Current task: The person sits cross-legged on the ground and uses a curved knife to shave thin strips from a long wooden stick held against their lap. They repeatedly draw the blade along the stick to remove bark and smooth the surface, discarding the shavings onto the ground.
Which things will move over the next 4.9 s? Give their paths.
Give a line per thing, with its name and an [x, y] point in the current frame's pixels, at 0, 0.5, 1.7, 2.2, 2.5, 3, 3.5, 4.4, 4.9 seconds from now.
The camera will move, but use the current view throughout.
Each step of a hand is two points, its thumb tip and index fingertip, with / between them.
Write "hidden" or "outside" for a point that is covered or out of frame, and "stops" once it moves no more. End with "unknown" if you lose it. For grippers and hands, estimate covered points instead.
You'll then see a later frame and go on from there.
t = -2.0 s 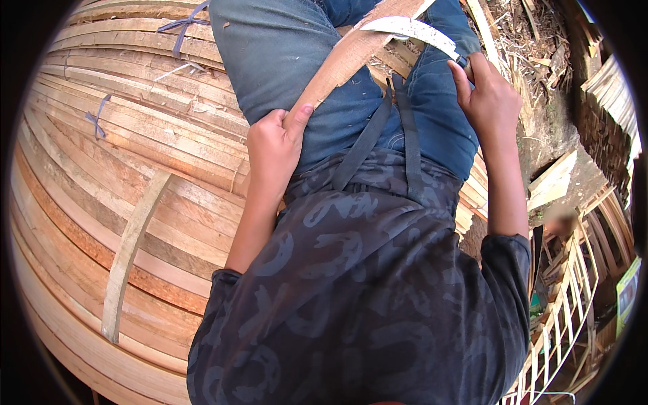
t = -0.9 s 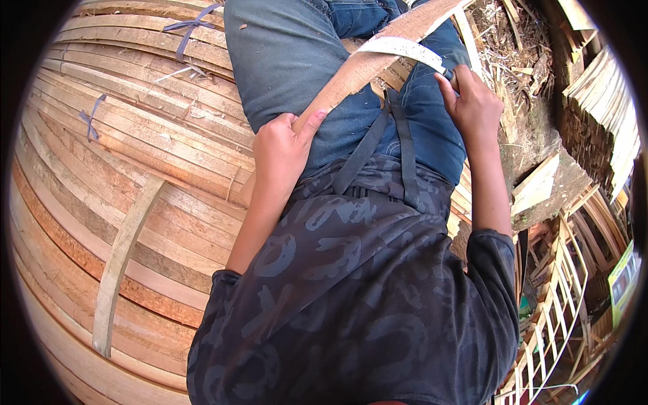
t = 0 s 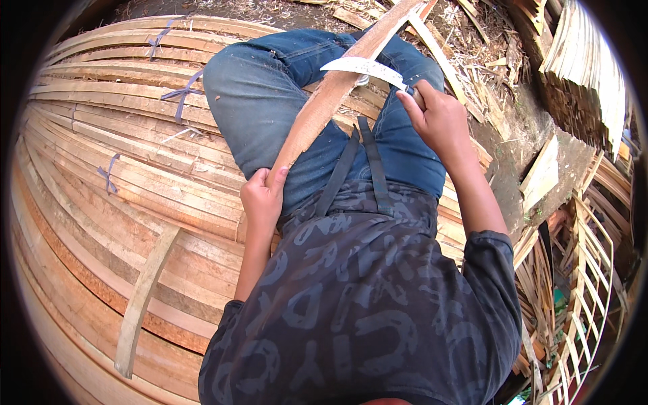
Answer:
long flat wooden stick: [336, 85] [324, 97] [320, 96] [311, 94] [311, 93] [311, 89] [313, 89] [302, 90] [300, 89]
curved knife: [381, 71] [362, 84] [382, 70] [366, 62] [368, 53] [395, 20] [425, 10] [338, 65] [343, 63]
left hand: [284, 165]/[273, 184] [256, 174]/[263, 187] [250, 167]/[255, 193] [252, 163]/[260, 190] [254, 161]/[262, 188] [256, 159]/[263, 187] [259, 159]/[260, 187] [252, 161]/[251, 186] [271, 169]/[259, 194]
right hand: [399, 94]/[421, 102] [382, 102]/[406, 104] [397, 96]/[411, 103] [383, 85]/[409, 88] [388, 71]/[414, 75] [410, 41]/[435, 50] [432, 30]/[452, 45] [354, 93]/[375, 90] [367, 86]/[381, 86]

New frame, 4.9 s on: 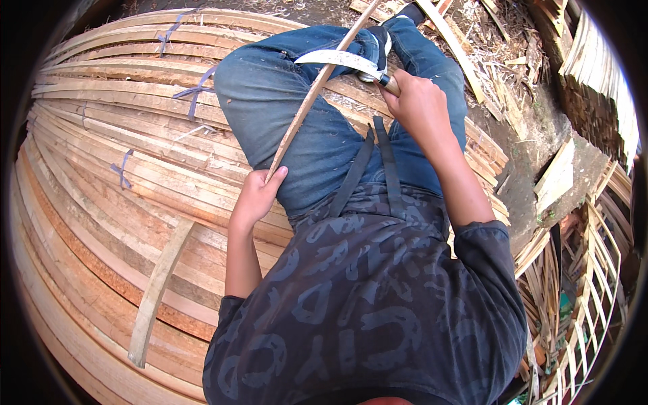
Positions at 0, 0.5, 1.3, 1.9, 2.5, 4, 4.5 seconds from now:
long flat wooden stick: [316, 87] [310, 84] [310, 79] [311, 79] [305, 78] [309, 73] [310, 72]
curved knife: [359, 63] [348, 50] [406, 2] [357, 47] [348, 41] [369, 9] [408, 9]
left hand: [285, 168]/[273, 192] [283, 164]/[277, 191] [287, 161]/[281, 189] [285, 160]/[278, 190] [285, 157]/[280, 186] [290, 151]/[283, 181] [290, 155]/[284, 185]
right hand: [384, 88]/[399, 88] [377, 65]/[384, 65] [413, 10]/[420, 11] [366, 64]/[385, 68] [373, 57]/[380, 53] [393, 28]/[400, 26] [417, 20]/[427, 20]

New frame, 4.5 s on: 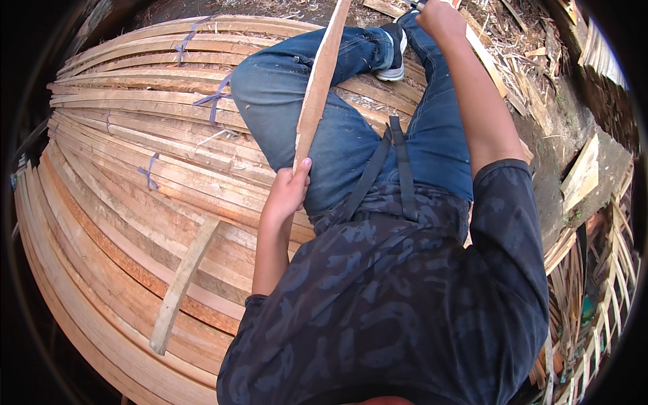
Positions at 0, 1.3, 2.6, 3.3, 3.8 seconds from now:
curved knife: [415, 4] [412, 14] [345, 48] stops
left hand: [308, 159]/[303, 187] [306, 156]/[296, 185] [311, 152]/[310, 180] stops
right hand: [426, 15]/[435, 14] [410, 24]/[421, 28] [367, 59]/[371, 57] [367, 51]/[374, 47] [365, 60]/[374, 58]

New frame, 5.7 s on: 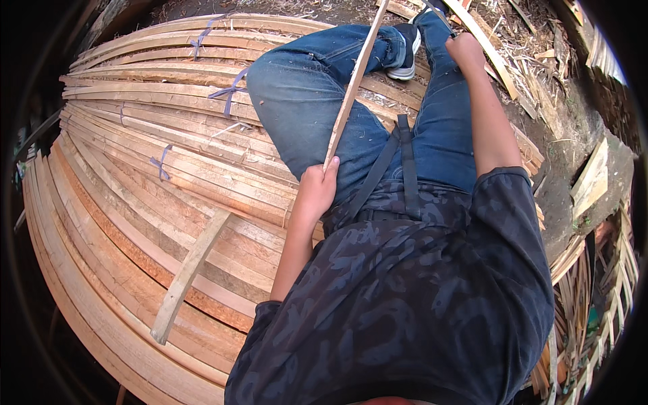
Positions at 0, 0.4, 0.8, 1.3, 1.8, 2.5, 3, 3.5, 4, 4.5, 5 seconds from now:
long flat wooden stick: [354, 84] [345, 78] [346, 72] [343, 71] [347, 71] [347, 72] [356, 69] [346, 72] [352, 73] [360, 74] [321, 80]
curved knife: [443, 20] [373, 43] [385, 23] [368, 24] [390, 9] [379, 24] [397, 18] [387, 30] [390, 7] [422, 1] [390, 63]
left hand: [333, 158]/[329, 180] [330, 154]/[328, 182] [331, 152]/[331, 180] [331, 153]/[331, 179] [330, 153]/[329, 181] [330, 152]/[327, 178] [330, 154]/[327, 178] [322, 167]/[321, 192] [326, 162]/[323, 187] [328, 160]/[325, 185] [302, 162]/[298, 181]
right hand: [447, 38]/[456, 43] [388, 58]/[396, 58] [401, 38]/[405, 34] [382, 43]/[388, 40] [402, 24]/[407, 23] [396, 34]/[401, 31] [412, 34]/[418, 32] [410, 38]/[416, 36] [415, 24]/[420, 23] [428, 22]/[435, 24] [396, 73]/[403, 74]

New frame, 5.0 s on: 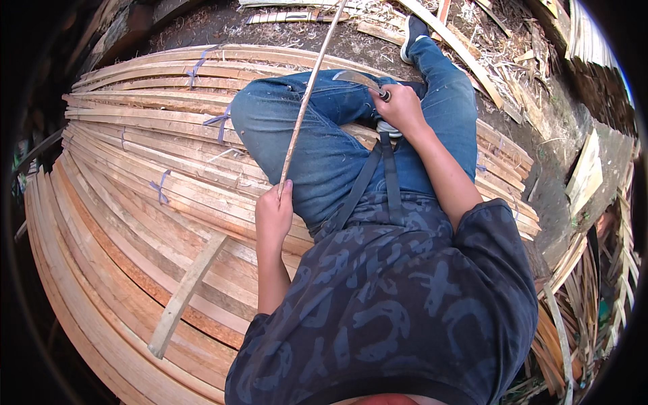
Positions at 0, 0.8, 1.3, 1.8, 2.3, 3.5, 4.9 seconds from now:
long flat wooden stick: [305, 103] [311, 105] [307, 105] [309, 105] [312, 105] [307, 99] [331, 98]
curved knife: [369, 83] [350, 65] [348, 53] [368, 30] [385, 34] [359, 8] [377, 58]
left hand: [289, 181]/[287, 199] [293, 177]/[291, 195] [294, 174]/[294, 191] [295, 173]/[295, 192] [295, 175]/[295, 194] [296, 167]/[297, 188] [264, 241]/[245, 216]
right hand: [375, 92]/[382, 92] [369, 73]/[374, 67] [368, 59]/[373, 54] [389, 37]/[398, 35] [404, 48]/[411, 47] [381, 13]/[384, 8] [342, 81]/[348, 89]

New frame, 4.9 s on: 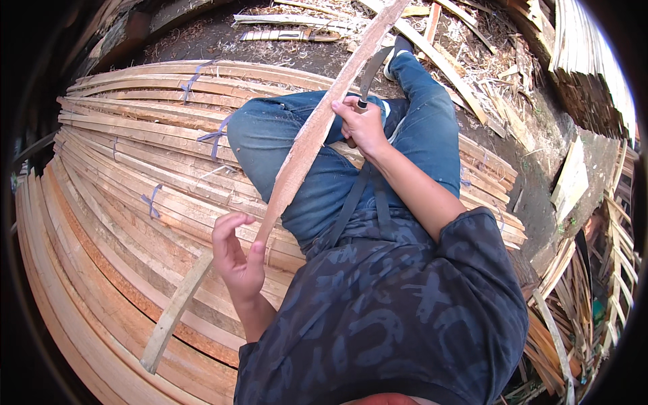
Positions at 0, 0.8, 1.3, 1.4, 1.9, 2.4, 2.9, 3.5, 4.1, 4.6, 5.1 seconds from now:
long flat wooden stick: [322, 119] [332, 99] [324, 123] [324, 125] [313, 130] [317, 143] [318, 134] [308, 143] [307, 146] [300, 143] [308, 138]
curved knife: [367, 81] [360, 87] [373, 87] [370, 87] [355, 134] [357, 108] [409, 38] [226, 230] [229, 220] [390, 105] [346, 107]
left hand: [264, 259]/[244, 235] [277, 336]/[241, 281] [258, 222]/[266, 235] [262, 220]/[269, 233] [265, 216]/[274, 239] [274, 212]/[285, 231] [285, 188]/[285, 213] [302, 158]/[294, 184] [293, 164]/[285, 190] [278, 199]/[285, 230] [273, 194]/[280, 222]
right hand: [333, 103]/[338, 111] [330, 107]/[336, 107] [336, 108]/[338, 109] [338, 109]/[342, 115] [367, 137]/[376, 137] [376, 111]/[384, 107] [415, 54]/[431, 58] [243, 255]/[262, 255] [248, 229]/[270, 228] [397, 124]/[400, 136] [355, 118]/[378, 115]

